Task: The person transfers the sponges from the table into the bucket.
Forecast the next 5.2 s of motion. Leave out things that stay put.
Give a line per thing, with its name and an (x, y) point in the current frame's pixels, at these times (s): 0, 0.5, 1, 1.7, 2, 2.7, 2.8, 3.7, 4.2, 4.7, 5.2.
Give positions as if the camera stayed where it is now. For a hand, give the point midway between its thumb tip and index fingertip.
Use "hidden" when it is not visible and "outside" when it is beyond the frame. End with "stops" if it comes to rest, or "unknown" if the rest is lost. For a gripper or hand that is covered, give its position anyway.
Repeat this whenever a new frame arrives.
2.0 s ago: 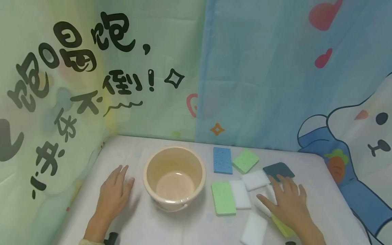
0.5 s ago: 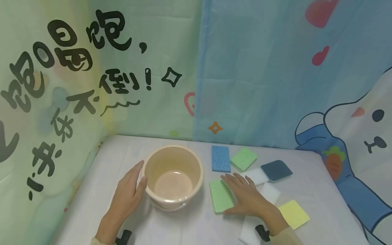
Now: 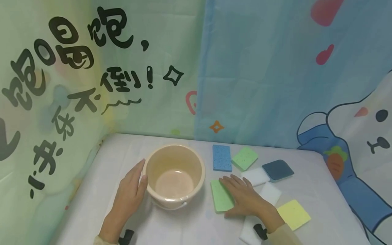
light green rectangular sponge: (223, 195) (223, 195) (224, 195) (226, 191) (229, 188) (231, 178) (230, 175) (197, 164) (177, 169) (169, 174) (174, 182)
right hand: (233, 191) (233, 190) (233, 190) (236, 188) (237, 185) (239, 176) (239, 174) (208, 163) (188, 167) (180, 172) (182, 170)

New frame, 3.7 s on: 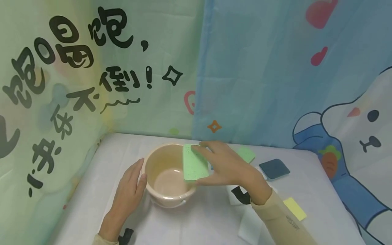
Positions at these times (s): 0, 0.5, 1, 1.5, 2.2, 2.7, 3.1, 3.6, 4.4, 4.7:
light green rectangular sponge: (196, 163) (176, 167) (168, 173) (173, 180) (177, 183) stops
right hand: (207, 162) (187, 166) (179, 171) (180, 169) (205, 160) (230, 166) (250, 181) (261, 203) (259, 220) (259, 219)

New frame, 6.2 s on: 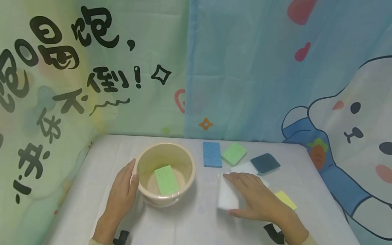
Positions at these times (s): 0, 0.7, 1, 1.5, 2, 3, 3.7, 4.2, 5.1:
white foam sponge: (230, 193) (213, 168) (201, 165) (176, 163) (164, 171) (167, 180) stops
right hand: (236, 187) (221, 167) (211, 163) (187, 161) (176, 167) (180, 165) (209, 163) (227, 168) (268, 184)

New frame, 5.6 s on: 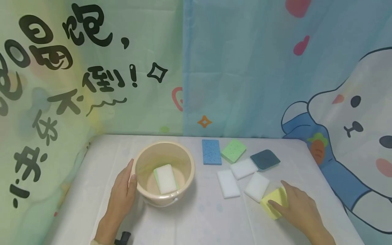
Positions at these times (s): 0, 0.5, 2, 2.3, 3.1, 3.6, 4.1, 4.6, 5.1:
yellow sponge: (277, 203) (277, 202) (272, 197) (265, 191) (245, 175) (230, 167) (210, 161) (183, 160) (165, 169)
right hand: (283, 188) (282, 194) (278, 190) (270, 185) (251, 172) (238, 166) (218, 159) (193, 158) (175, 167)

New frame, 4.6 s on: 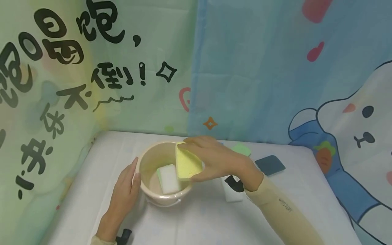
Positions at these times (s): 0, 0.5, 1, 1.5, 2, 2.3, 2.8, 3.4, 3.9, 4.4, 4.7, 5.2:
yellow sponge: (189, 161) (170, 169) (167, 174) (171, 177) stops
white foam sponge: (232, 193) (232, 193) (232, 193) (232, 193) (232, 193) (232, 193) (232, 193) (232, 193) (233, 189) (231, 188) (229, 186) (227, 184)
right hand: (199, 160) (179, 168) (177, 173) (183, 168) (210, 164) (226, 169) (243, 180) (248, 191) (246, 194) (246, 191) (246, 187) (245, 179)

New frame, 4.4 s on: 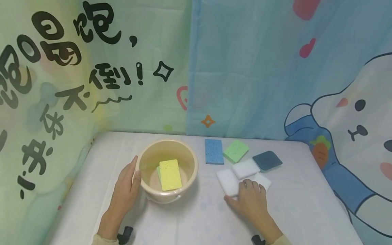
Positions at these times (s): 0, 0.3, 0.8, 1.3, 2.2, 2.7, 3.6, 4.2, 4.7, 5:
white foam sponge: (228, 182) (226, 180) (224, 178) (222, 171) (219, 151) (199, 151) (186, 164) (185, 167) stops
right hand: (245, 187) (244, 182) (243, 175) (241, 169) (239, 148) (217, 146) (197, 154) (197, 156) (205, 152) (220, 152)

